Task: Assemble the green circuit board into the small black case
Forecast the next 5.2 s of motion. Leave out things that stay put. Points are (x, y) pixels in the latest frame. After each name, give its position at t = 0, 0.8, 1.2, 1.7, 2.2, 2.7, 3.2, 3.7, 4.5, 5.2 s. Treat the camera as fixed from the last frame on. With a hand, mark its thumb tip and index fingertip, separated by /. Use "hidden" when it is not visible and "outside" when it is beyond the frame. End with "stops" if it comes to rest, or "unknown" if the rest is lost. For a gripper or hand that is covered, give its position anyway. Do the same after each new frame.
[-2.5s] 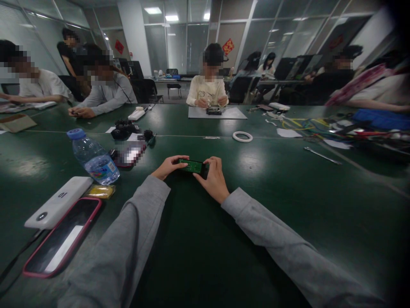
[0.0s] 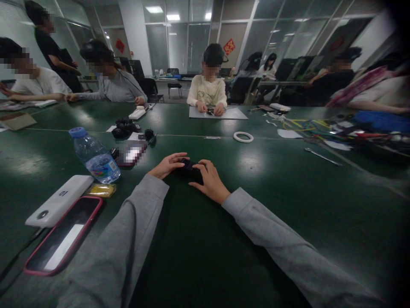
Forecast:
small black case: (192, 169) (202, 158) (209, 157) (205, 161) stops
left hand: (183, 165)/(186, 154) (177, 151)/(184, 153) (178, 153)/(184, 152) (180, 156)/(183, 152) stops
right hand: (192, 182)/(194, 167) (204, 172)/(208, 155) (213, 163)/(216, 153) (210, 165)/(207, 159) (197, 178)/(192, 172) (192, 183)/(189, 171) (189, 186)/(185, 174) (190, 184)/(188, 172) stops

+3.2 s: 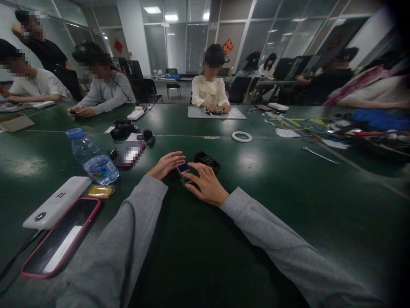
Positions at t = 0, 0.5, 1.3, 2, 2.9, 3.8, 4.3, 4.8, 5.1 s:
right hand: (187, 186)/(184, 174) (189, 184)/(186, 172) (189, 183)/(186, 172) (189, 182)/(184, 171) (191, 181)/(184, 174) (190, 182)/(185, 170) stops

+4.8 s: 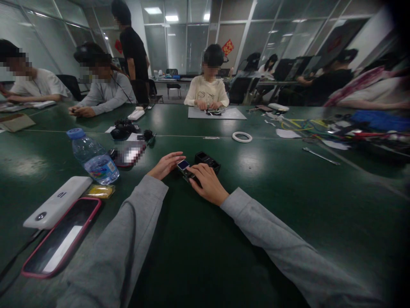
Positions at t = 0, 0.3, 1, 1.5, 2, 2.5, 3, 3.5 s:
right hand: (191, 180)/(187, 169) (192, 180)/(187, 168) (192, 180)/(185, 169) (192, 180)/(185, 170) (196, 175)/(194, 159) (208, 168)/(211, 155) (209, 169)/(214, 159) (209, 170)/(209, 159)

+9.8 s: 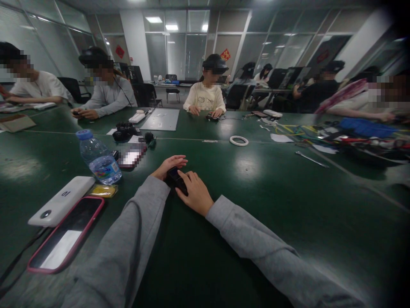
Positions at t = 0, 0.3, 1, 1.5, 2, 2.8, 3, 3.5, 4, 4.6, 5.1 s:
small black case: (177, 181) (189, 169) (192, 166) (193, 167) (193, 169) (194, 171) (191, 173) (191, 173) (195, 171) (193, 165) (194, 166)
left hand: (182, 159)/(184, 157) (180, 158)/(182, 155) (190, 165)/(190, 161) (192, 169)/(190, 165) (193, 171)/(190, 167) (185, 168)/(186, 156) (184, 165)/(185, 157) (184, 164)/(183, 157) (186, 163)/(183, 155) (188, 166)/(187, 160) (191, 170)/(188, 160)
right hand: (178, 189)/(178, 172) (191, 177)/(192, 164) (198, 170)/(197, 160) (197, 172)/(196, 165) (197, 174)/(196, 165) (199, 178)/(198, 167) (198, 180)/(194, 169) (193, 179)/(196, 163) (199, 178)/(196, 164) (198, 173)/(200, 164) (199, 173)/(202, 163)

